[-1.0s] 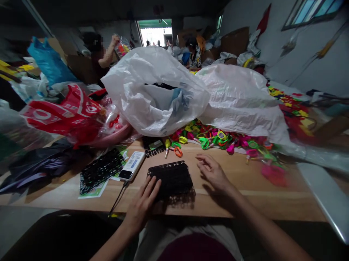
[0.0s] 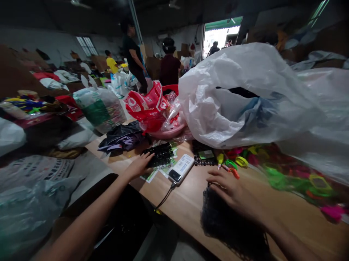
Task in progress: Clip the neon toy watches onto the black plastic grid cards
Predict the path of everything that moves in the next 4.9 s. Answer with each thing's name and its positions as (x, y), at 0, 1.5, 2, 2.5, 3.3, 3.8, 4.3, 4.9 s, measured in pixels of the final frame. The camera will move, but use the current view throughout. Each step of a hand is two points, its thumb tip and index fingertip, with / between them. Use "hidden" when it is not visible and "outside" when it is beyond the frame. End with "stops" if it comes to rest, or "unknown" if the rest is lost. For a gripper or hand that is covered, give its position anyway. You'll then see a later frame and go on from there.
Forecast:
stack of black plastic grid cards: (232, 222) (232, 222) (232, 222) (237, 218) (234, 214) stops
black plastic grid card: (158, 155) (155, 171) (215, 191) (237, 209) stops
green sticker sheet: (149, 173) (149, 173) (149, 173) (149, 173) (157, 162) (162, 154) (233, 214) (290, 255)
left hand: (154, 168)/(154, 154) (157, 187)/(154, 183) (204, 213)/(220, 211) (202, 205)/(207, 194) unknown
right hand: (213, 185)/(207, 182) (252, 182)/(243, 171) (256, 186)/(245, 181) (261, 210)/(256, 200) (264, 204)/(259, 198) (252, 196)/(244, 189) (247, 213)/(246, 195) (314, 249)/(299, 222)

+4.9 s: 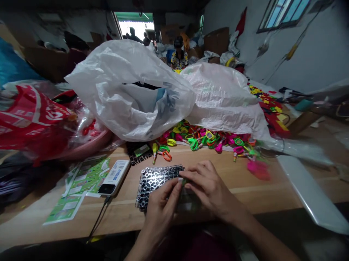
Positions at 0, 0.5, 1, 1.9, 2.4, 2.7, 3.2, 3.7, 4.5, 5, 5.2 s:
black plastic grid card: (162, 186) (162, 186) (162, 186) (160, 182) (126, 158) (124, 164) (131, 158) (134, 157) stops
green sticker sheet: (185, 196) (183, 208) (152, 240) (144, 237) (128, 199) (127, 195) (108, 196) (88, 226) (137, 218) (123, 214) (147, 234)
green sticker label: hidden (180, 190) (167, 183) (161, 182) (126, 156) (124, 163) (129, 158) (133, 156) stops
green sticker label: hidden hidden hidden hidden hidden hidden hidden hidden (139, 206) (144, 210) (170, 182)
left hand: (181, 186)/(185, 182) (175, 186)/(176, 194) (146, 224)/(145, 237) (143, 226)/(154, 225) (136, 178)/(136, 180) (130, 178)/(131, 177) (108, 184)/(110, 188) unknown
right hand: (189, 183)/(178, 173) (191, 196)/(182, 197) (172, 174)/(175, 174) (164, 164)/(173, 166) (131, 152)/(142, 157) (128, 155)/(138, 159) (144, 155)/(145, 154) (117, 197)/(118, 198) (143, 204)/(133, 198) (158, 202)/(155, 203) (174, 175)/(177, 176)

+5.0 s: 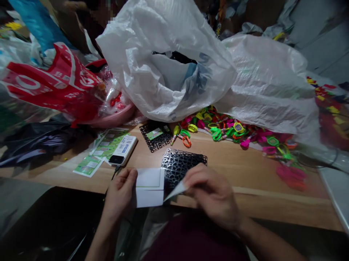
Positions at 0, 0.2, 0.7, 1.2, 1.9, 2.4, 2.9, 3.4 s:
green sticker sheet: (150, 187) (176, 214) (188, 209) (144, 186) (131, 192) (145, 177) (149, 174) (139, 198)
green sticker label: (176, 191) (193, 167) (193, 168) (165, 143) (151, 140) stops
black plastic grid card: (183, 169) (183, 169) (183, 170) (158, 142) (147, 140) stops
green sticker label: hidden hidden hidden hidden (133, 201) (148, 186) (168, 177) (185, 169)
left hand: (143, 172)/(140, 180) (167, 190)/(165, 199) (184, 196)/(190, 200) (124, 173)/(129, 177) unknown
right hand: (187, 185)/(184, 186) (197, 161)/(199, 162) (198, 158)/(202, 156) (175, 131)/(181, 134) (139, 177)/(134, 171) (143, 176)/(141, 173) (146, 185)/(147, 191) (187, 162)/(191, 162)

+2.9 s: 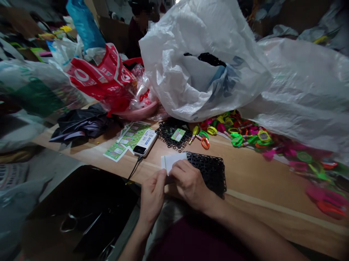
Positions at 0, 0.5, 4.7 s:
green sticker sheet: (173, 165) (162, 185) hidden
green sticker label: (190, 172) (208, 168) (176, 136)
left hand: (168, 171)/(171, 178) (156, 176)/(156, 177) (129, 182)/(141, 186)
right hand: (171, 175)/(170, 181) (211, 160)/(214, 161) (139, 170)/(131, 160)

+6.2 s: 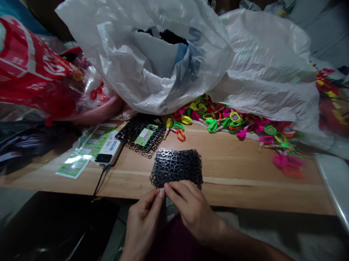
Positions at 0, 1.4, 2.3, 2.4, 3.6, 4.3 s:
green sticker sheet: (170, 203) hidden (138, 209) (144, 199) (151, 206) (179, 217)
green sticker label: hidden (190, 168) (136, 132) stops
green sticker label: hidden hidden (141, 193) (146, 186) (176, 185) (185, 167)
left hand: (166, 193)/(165, 193) (180, 199)/(185, 201) (142, 178)/(150, 173) (135, 177)/(149, 174) (145, 185)/(146, 191) (173, 197)/(179, 201)
right hand: (176, 202)/(164, 187) (195, 157)/(201, 159) (141, 181)/(140, 187) (147, 176)/(145, 181) (180, 172)/(181, 173) (189, 153)/(195, 154)

